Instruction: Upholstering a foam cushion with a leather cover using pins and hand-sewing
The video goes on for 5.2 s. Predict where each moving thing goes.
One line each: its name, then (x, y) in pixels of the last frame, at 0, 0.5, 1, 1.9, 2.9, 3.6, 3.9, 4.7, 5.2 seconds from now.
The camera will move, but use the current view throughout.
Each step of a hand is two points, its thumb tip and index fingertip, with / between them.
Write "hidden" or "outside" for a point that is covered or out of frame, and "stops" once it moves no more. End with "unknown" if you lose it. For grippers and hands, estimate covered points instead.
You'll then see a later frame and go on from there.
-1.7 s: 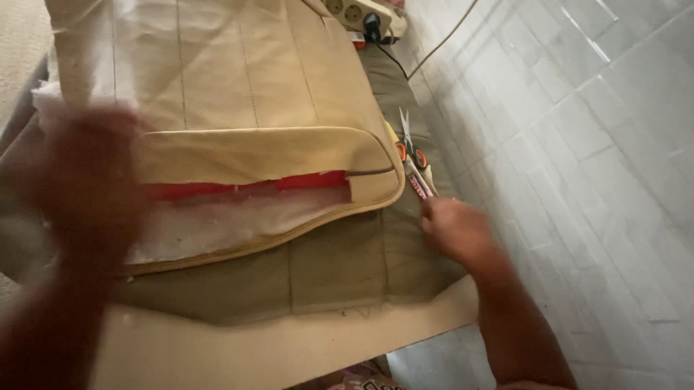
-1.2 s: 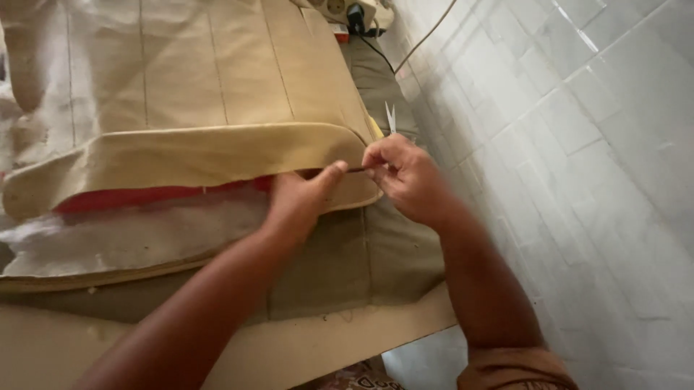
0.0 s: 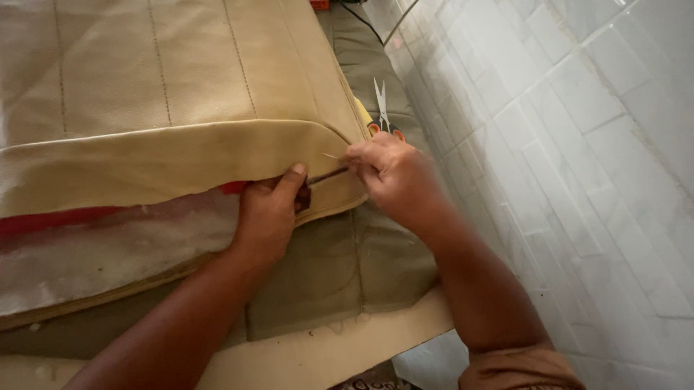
beige leather cushion cover: (119, 97) (119, 97) (119, 104) (123, 98) (129, 98) stops
sewing needle with thread: (336, 157) (326, 153) (321, 151) (323, 148) hidden (254, 333) (257, 327) (263, 315) (262, 298)
left hand: (303, 162)/(308, 179) (303, 154)/(310, 181) (303, 145)/(310, 169) (301, 151)/(308, 166) (311, 165)/(298, 149) (297, 157)/(305, 159) (296, 158)/(310, 154) (308, 163)/(309, 149) (304, 159)/(309, 145)
right hand: (356, 160)/(341, 155) (349, 148)/(337, 152) (334, 138)/(323, 148) (334, 142)/(330, 144) (326, 150)/(323, 145) (254, 320)/(249, 317) (272, 372)/(255, 376) (273, 303)/(285, 299) (302, 188)/(327, 182)

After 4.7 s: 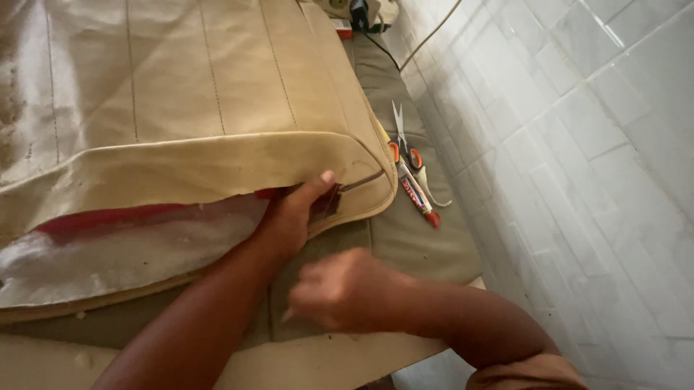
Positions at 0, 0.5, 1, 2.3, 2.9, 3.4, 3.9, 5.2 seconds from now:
sewing needle with thread: (287, 314) (289, 298) (291, 280) (340, 174) (337, 166) (336, 169) (329, 165) (327, 163)
left hand: (334, 175)/(332, 162) (331, 170)/(333, 159) (321, 168)/(329, 166) (309, 173)/(297, 157) (311, 173)/(307, 170) (310, 174)/(318, 180) (309, 176)/(296, 162) (313, 154)/(315, 151)
right hand: (297, 304)/(309, 300) (329, 196)/(351, 193) (293, 271)/(310, 271) (360, 180)/(347, 174) (360, 168)/(350, 166) (358, 173)/(349, 172) (343, 168)/(333, 166) (342, 160)/(332, 160)

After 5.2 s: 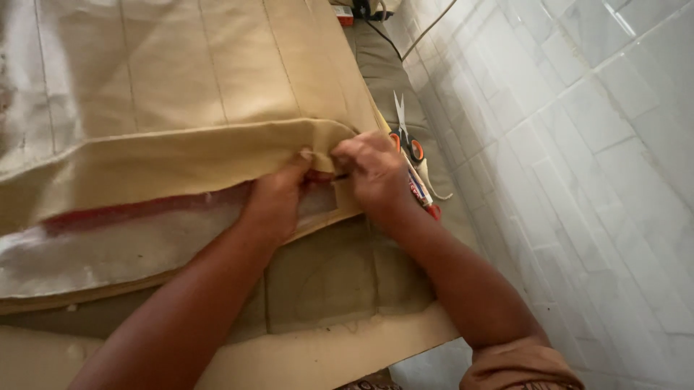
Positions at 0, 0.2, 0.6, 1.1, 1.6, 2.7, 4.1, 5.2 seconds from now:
sewing needle with thread: (329, 155) (328, 153) (295, 152) (281, 157) (265, 162) (326, 148) (277, 220) (329, 155)
left hand: (315, 146)/(316, 142) (313, 147)/(314, 149) (322, 158)/(316, 155) (317, 155)/(322, 149) (324, 173)/(329, 166) (300, 146)/(331, 150) (296, 152)/(329, 168) (292, 168)/(277, 161)
right hand: (344, 152)/(334, 151) (342, 150)/(336, 151) (337, 150)/(335, 152) (300, 154)/(306, 154) (292, 153)/(286, 151) (325, 169)/(335, 170) (290, 221)/(297, 219) (364, 163)/(346, 157)

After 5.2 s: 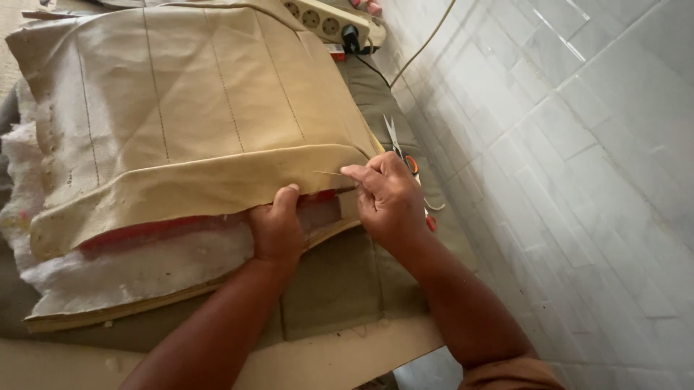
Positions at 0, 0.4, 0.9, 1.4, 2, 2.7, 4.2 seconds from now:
sewing needle with thread: (329, 172) (330, 173) (323, 172) (322, 172) (320, 169) (302, 166) hidden
left hand: (296, 186)/(282, 181) (295, 186)/(280, 179) (291, 183)/(278, 181) (292, 176)/(285, 168) (292, 169)/(292, 168) (305, 168)/(301, 167) (289, 170)/(307, 163)
right hand: (360, 178)/(344, 173) (364, 178)/(345, 174) (343, 181)/(330, 172) (343, 171)/(332, 170) (349, 163)/(331, 164) (327, 169)/(321, 166) (284, 336)/(281, 344)

